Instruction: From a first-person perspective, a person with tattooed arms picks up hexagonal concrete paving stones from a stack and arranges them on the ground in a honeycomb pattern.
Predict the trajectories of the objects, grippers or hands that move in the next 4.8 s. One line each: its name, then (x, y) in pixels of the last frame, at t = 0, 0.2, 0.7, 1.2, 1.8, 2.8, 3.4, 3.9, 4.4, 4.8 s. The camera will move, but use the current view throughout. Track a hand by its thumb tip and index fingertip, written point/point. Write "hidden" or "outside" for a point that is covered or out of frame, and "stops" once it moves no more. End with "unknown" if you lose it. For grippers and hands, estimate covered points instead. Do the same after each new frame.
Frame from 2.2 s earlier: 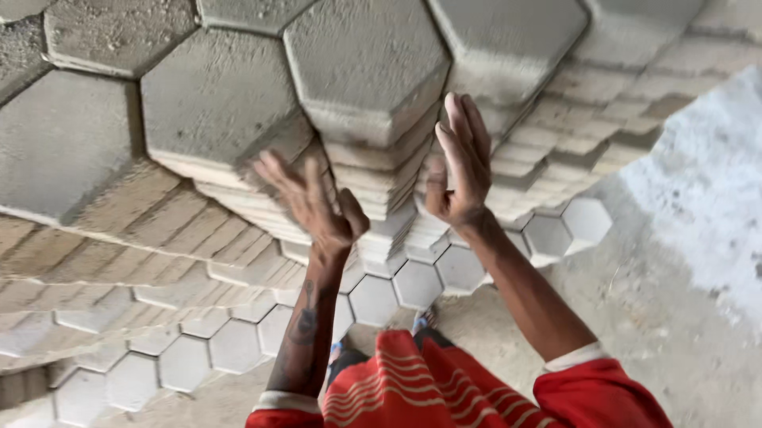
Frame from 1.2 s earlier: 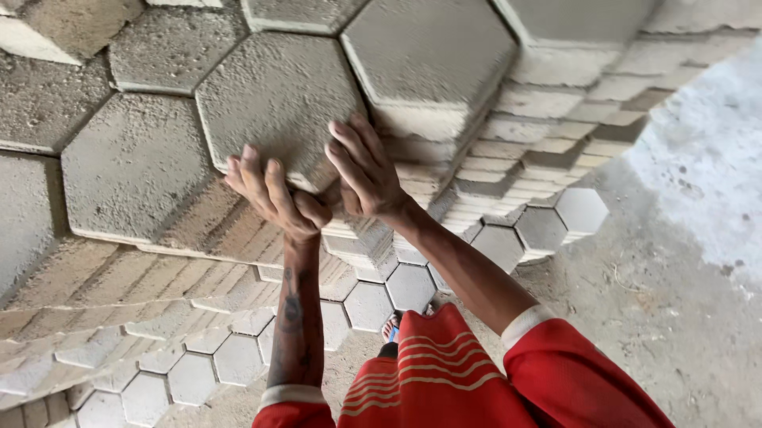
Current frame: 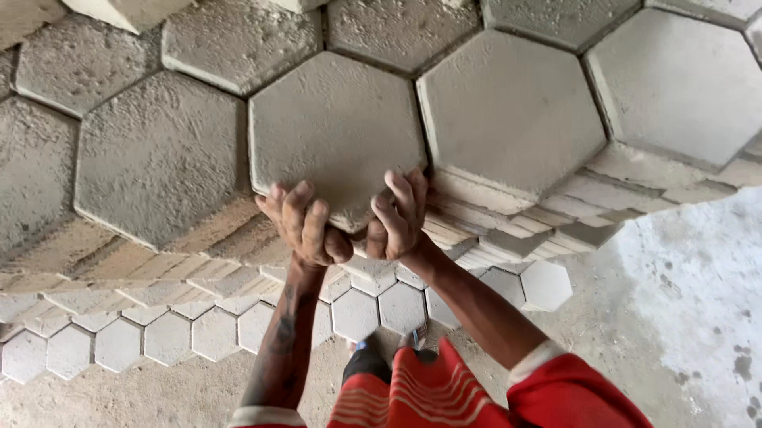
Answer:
left hand: (327, 234)/(318, 201) (324, 221)/(320, 192) (396, 249)/(412, 234) (483, 218)/(475, 176) (495, 211)/(503, 181) (673, 195)/(688, 140) (678, 180)/(699, 142) (715, 178)/outside outside outside
right hand: (381, 225)/(379, 198) (379, 230)/(374, 191) (547, 261)/(543, 243) (529, 213)/(538, 182) (558, 216)/(565, 183) (737, 192)/(733, 153) (753, 190)/(743, 156) outside outside outside

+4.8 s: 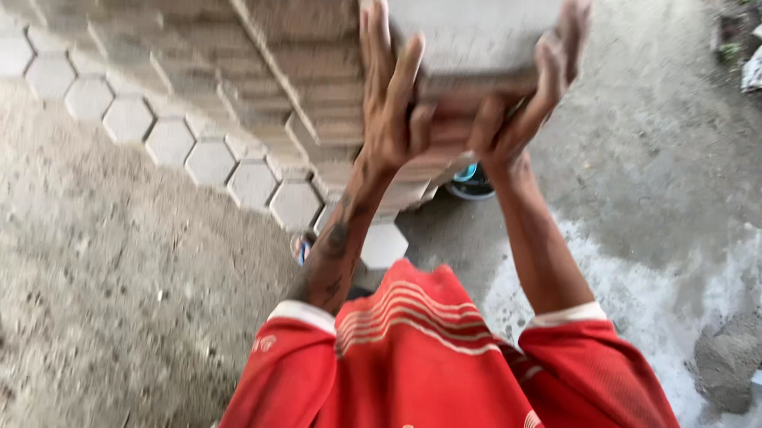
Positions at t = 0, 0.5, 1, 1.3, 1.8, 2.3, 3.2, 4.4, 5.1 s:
left hand: (424, 109)/(413, 47) (303, 217)/(283, 189) (81, 261)/(86, 246) outside outside outside outside outside outside
right hand: (499, 100)/(547, 42) (369, 222)/(395, 192) (127, 257)/(141, 229) outside/(14, 236) outside outside outside outside outside

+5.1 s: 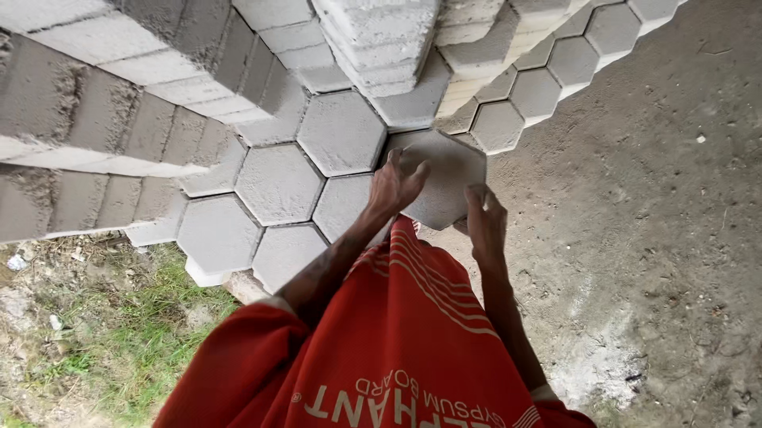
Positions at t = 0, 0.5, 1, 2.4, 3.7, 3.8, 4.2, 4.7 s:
gray hexagonal paving stone: (436, 178) (327, 148) (302, 105) (300, 84) (300, 84) (300, 84) (300, 84) hidden
gray hexagonal paving stone: hidden (408, 148) (408, 148) (431, 184) (347, 140) (316, 133) (277, 106) (289, 94)
left hand: (430, 163)/(405, 155) (289, 132)/(284, 138) (253, 100)/(247, 105) (427, 164)/(416, 149) (308, 129)/(303, 126) (277, 125)/(274, 125) (257, 128)/(229, 111) (296, 156)/(278, 122)
right hand: (467, 187)/(479, 185) (343, 141)/(364, 145) (325, 103)/(347, 94) (458, 189)/(461, 188) (367, 144)/(406, 128) (340, 137)/(380, 121) (284, 119)/(338, 85) (318, 153)/(301, 123)

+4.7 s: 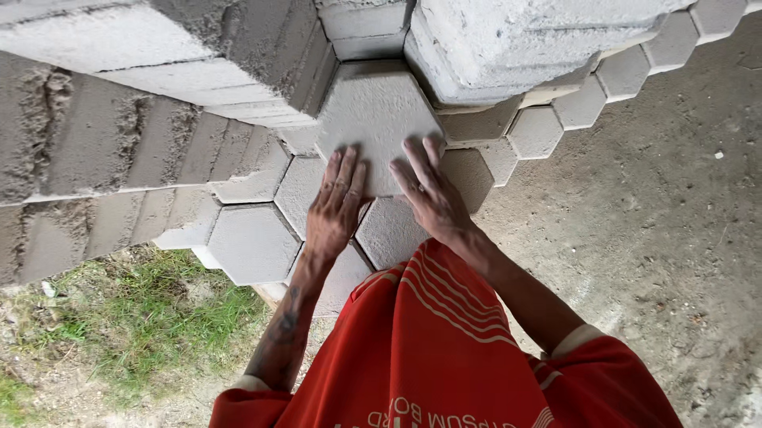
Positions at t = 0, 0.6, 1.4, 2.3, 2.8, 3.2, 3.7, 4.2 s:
gray hexagonal paving stone: (379, 131) (385, 147) hidden hidden hidden hidden hidden (424, 164)
gray hexagonal paving stone: (466, 178) (466, 178) (466, 178) (470, 207) (469, 202) (473, 202) (501, 218) (446, 199)
left hand: (374, 197)/(365, 164) (376, 187)/(366, 156) (487, 308)/(480, 284) (461, 231)/(443, 231) (475, 227)/(457, 237) (469, 229)/(440, 217) (500, 239)/(465, 232) (446, 248)/(400, 239)
right hand: (395, 192)/(388, 165) (401, 181)/(394, 160) (507, 227)/(510, 209) (499, 214)/(501, 218) (489, 181)/(484, 166) (506, 189)/(507, 181) (526, 213)/(527, 186) (523, 234)/(530, 164)

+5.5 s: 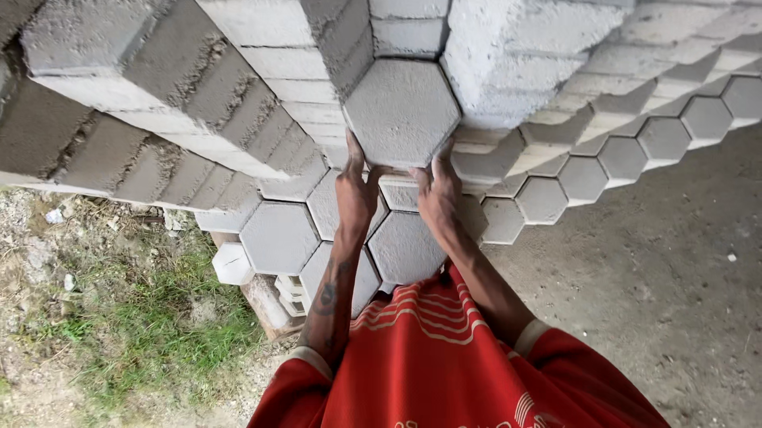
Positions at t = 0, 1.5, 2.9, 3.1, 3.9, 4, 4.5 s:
gray hexagonal paving stone: (402, 111) hidden hidden hidden (433, 123) (433, 123) hidden
gray hexagonal paving stone: (469, 218) (462, 225) (470, 240) (470, 241) (495, 231) (478, 205) (429, 152)
left hand: (390, 174)/(352, 139) (462, 262)/(455, 261) (465, 251)/(450, 254) (467, 254)/(443, 249) (471, 257)/(432, 240) (450, 236)/(411, 218) (426, 218)/(366, 169)
right hand: (412, 170)/(446, 141) (484, 220)/(488, 222) (487, 228)/(489, 215) (484, 229)/(489, 217) (548, 231)/(548, 194) (532, 223)/(538, 181) (455, 226)/(499, 165)

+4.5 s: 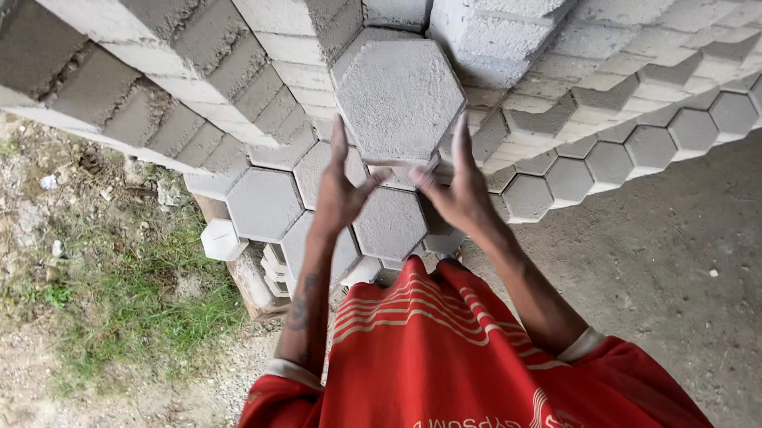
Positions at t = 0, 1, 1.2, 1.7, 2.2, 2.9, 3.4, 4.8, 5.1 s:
gray hexagonal paving stone: (399, 101) (388, 56) (386, 54) (385, 62) stops
gray hexagonal paving stone: (434, 206) (434, 206) (434, 206) (434, 206) (434, 206) (434, 206) (441, 223) (474, 245) (496, 253)
left hand: (392, 163)/(336, 111) (375, 116)/(322, 60) (376, 118)/(322, 67) (408, 175)/(386, 155) (480, 255)/(470, 246) (447, 279)/(445, 278) (432, 250)/(425, 251) (466, 255)/(447, 253) (490, 270)/(462, 263)
right hand: (414, 165)/(463, 114) (387, 103)/(438, 66) (390, 109)/(436, 69) (467, 171)/(459, 155) (512, 241)/(509, 229) (464, 200)/(468, 198) (455, 221)/(463, 218) (489, 227)/(496, 221) (536, 235)/(529, 217)

